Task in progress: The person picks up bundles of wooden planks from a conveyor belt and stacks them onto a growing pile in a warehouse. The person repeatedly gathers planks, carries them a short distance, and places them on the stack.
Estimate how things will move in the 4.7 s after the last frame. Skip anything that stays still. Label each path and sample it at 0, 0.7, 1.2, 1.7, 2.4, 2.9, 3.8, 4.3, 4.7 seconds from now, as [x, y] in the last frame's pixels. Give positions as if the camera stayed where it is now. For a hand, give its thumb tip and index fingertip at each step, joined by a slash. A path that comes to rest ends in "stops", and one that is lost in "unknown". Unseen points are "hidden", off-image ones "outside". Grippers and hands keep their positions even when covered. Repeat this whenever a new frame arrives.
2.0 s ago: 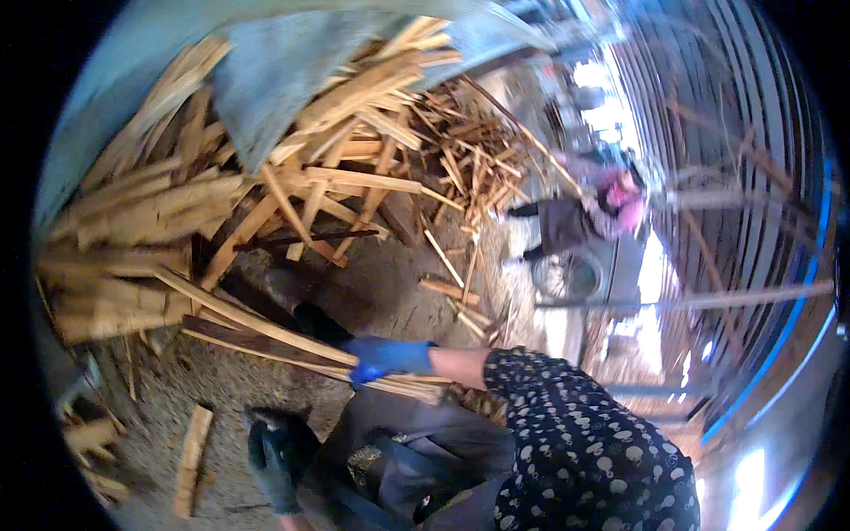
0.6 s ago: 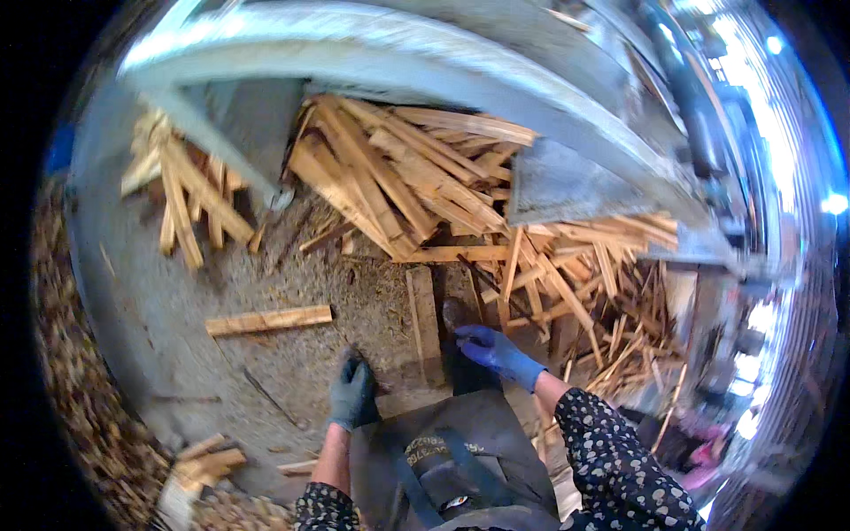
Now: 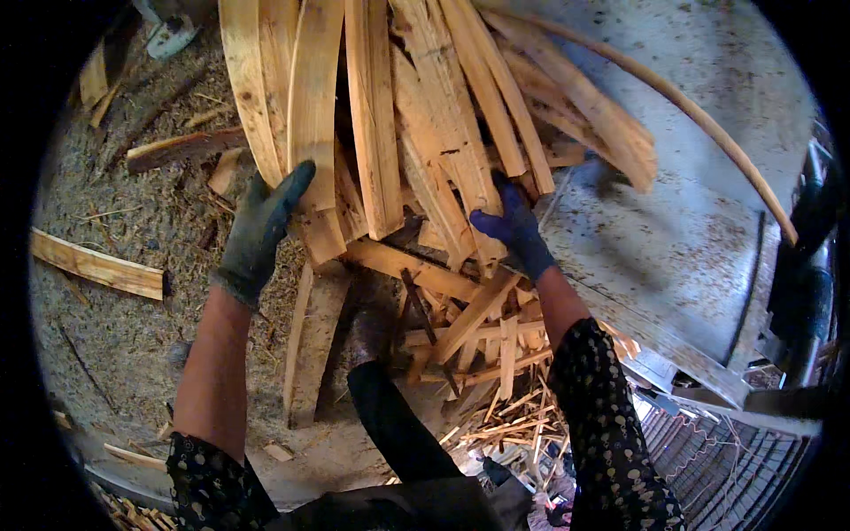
bundle of wooden planks: [348, 119] [317, 160] [378, 265] [332, 494] [268, 472] [251, 490] hidden hidden hidden
left hand: [302, 175]/[297, 165] [318, 244]/[306, 227] [474, 457]/[430, 405] outside/[441, 505] [314, 515]/[339, 480] [297, 524]/[319, 486] unknown
right hand: [473, 215]/[495, 179] [372, 216]/[378, 184] [494, 392]/[498, 336] [435, 527]/[431, 472] [353, 519]/[380, 435] [291, 514]/[308, 449] unknown

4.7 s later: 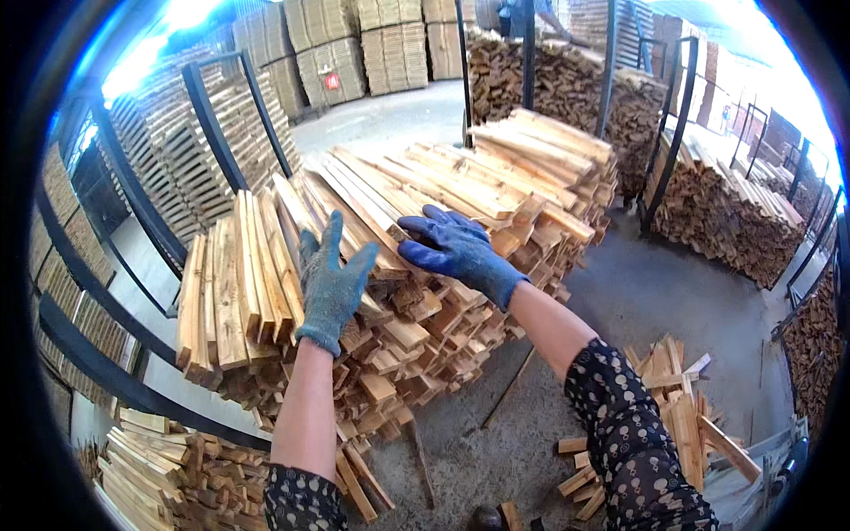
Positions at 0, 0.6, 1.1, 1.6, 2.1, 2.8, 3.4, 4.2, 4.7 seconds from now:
bundle of wooden planks: [356, 219] [420, 232] stops
left hand: [370, 253]/[343, 227] [323, 290]/[320, 258] outside outside outside outside outside outside outside
right hand: [407, 250]/[410, 217] outside unknown

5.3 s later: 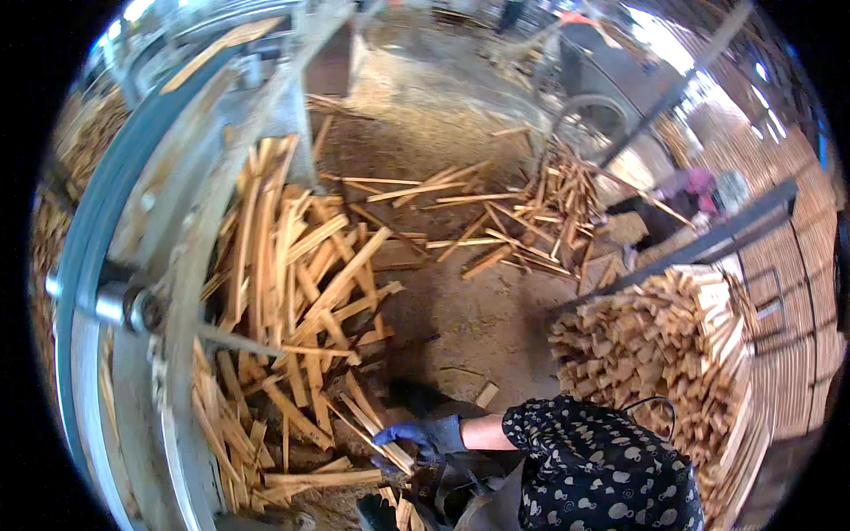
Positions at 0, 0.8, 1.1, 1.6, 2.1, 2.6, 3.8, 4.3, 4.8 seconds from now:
bundle of narrow wood sticks: [369, 425] [491, 337] [583, 263] hidden hidden hidden hidden hidden hidden
knotty wooden plank: hidden hidden hidden hidden [303, 422] [303, 422] [306, 427] [303, 448] [303, 448]
pale wooden plank: hidden hidden hidden hidden hidden [315, 466] [420, 514] [407, 527] [399, 520]
left hand: [377, 495]/[366, 489] [370, 443]/[376, 447] [372, 459]/[374, 456] [380, 489]/[384, 485] [409, 520]/[409, 510] [352, 474]/[352, 495] [396, 520]/[400, 522] outside [361, 465]/[359, 462]
right hand: [374, 437]/[372, 452] [498, 344]/[489, 350] [592, 267]/[586, 271] [413, 405]/[405, 403] [394, 444]/[389, 431] [320, 425]/[318, 423] [300, 402]/[307, 400] [409, 509]/[404, 506] [337, 395]/[333, 390]

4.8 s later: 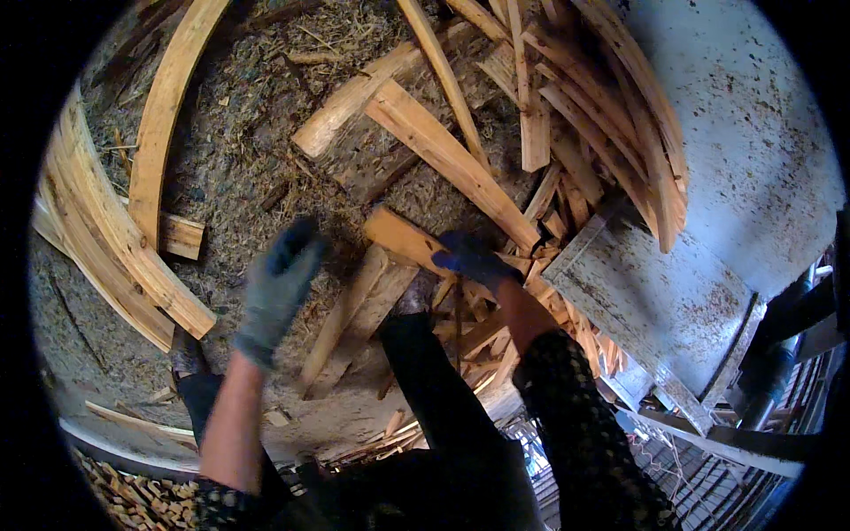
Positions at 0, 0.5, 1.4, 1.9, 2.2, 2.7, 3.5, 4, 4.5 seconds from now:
pair of wooden planks: [96, 252] [96, 252] [96, 252] [69, 185] [79, 175] [79, 175] [84, 186] [93, 196] hidden
flat wooden plank: [139, 223] [139, 223] [139, 223] [139, 223] [139, 223] hidden hidden hidden [105, 415]
wide orange-brown plank: [432, 250] [307, 190] [86, 253] [95, 259] [98, 235] [92, 242] [98, 243] [106, 256] [146, 429]
long wooden plank: [162, 113] [162, 113] [162, 113] [177, 116] [208, 114] [162, 107] [127, 154] [137, 161] [80, 417]
knotty wooden plank: [452, 162] [448, 156] [85, 219] [85, 219] [85, 219] [93, 245] [99, 246] [109, 272] outside
pale wooden plank: [117, 232] [117, 232] [117, 232] [117, 232] [117, 232] [103, 179] [92, 162] [97, 175] hidden
left hand: [317, 249]/[311, 223] [346, 208]/[353, 209] [76, 240]/[62, 235] [85, 277]/[113, 248] [113, 254]/[114, 251] [106, 270]/[124, 257] [124, 279]/[152, 257] [149, 301]/[178, 284] [221, 520]/[249, 460]
right hand: [435, 260]/[437, 247] [455, 183]/[483, 138] [183, 146]/[216, 109] [194, 234]/[198, 237] [210, 208]/[215, 204] [172, 262]/[174, 226] [157, 242]/[179, 195] [173, 282]/[178, 247] [242, 523]/[243, 446]

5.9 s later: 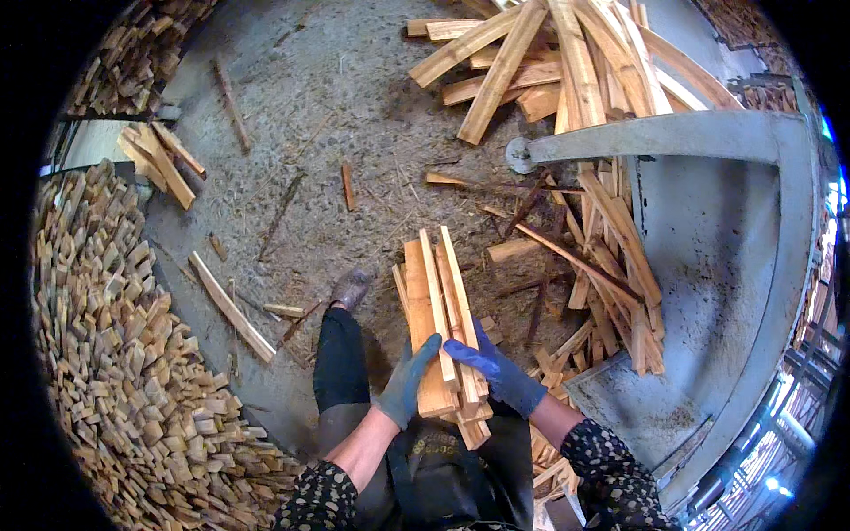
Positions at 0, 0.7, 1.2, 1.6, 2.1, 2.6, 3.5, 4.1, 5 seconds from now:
flat wooden plank: [402, 299] [384, 314] [388, 305] [319, 195] hidden hidden hidden hidden hidden
wide orange-brown plank: [428, 329] [420, 335] [425, 329] [394, 230] hidden hidden hidden hidden hidden
long wooden plank: [460, 308] [456, 314] [454, 304] [447, 186] hidden hidden hidden hidden hidden
knotty wooden plank: [441, 319] [433, 323] [440, 316] [415, 211] hidden hidden hidden hidden hidden
left hand: [434, 340]/[444, 335] [431, 360]/[432, 356] [444, 352]/[439, 341] [446, 335]/[449, 330] unknown
right hand: [460, 353]/[460, 321] [462, 365]/[458, 348] [472, 372]/[466, 353] [490, 332]/[465, 318] unknown

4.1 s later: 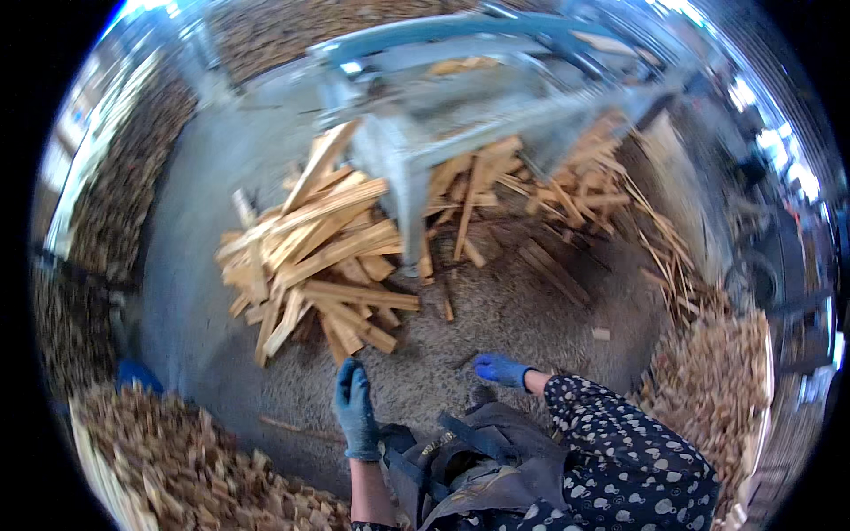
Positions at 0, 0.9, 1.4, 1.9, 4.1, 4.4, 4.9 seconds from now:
smooth tan plank: hidden hidden [458, 243] [458, 243] [532, 307] [535, 308] [535, 296]
thin wooden slat: hidden hidden hidden hidden [508, 289] [624, 198] hidden
left hand: [358, 376]/[352, 361] [486, 269]/[488, 271] [524, 285]/[524, 280] [541, 297]/[539, 293] [518, 301]/[515, 301] [524, 299]/[521, 297] [524, 291]/[523, 290]
right hand: [474, 371]/[473, 370] [573, 266]/[569, 264] [552, 215]/[546, 216] [497, 227]/[472, 222] [538, 268]/[526, 265] [616, 200]/[605, 184] [518, 237]/[504, 226]

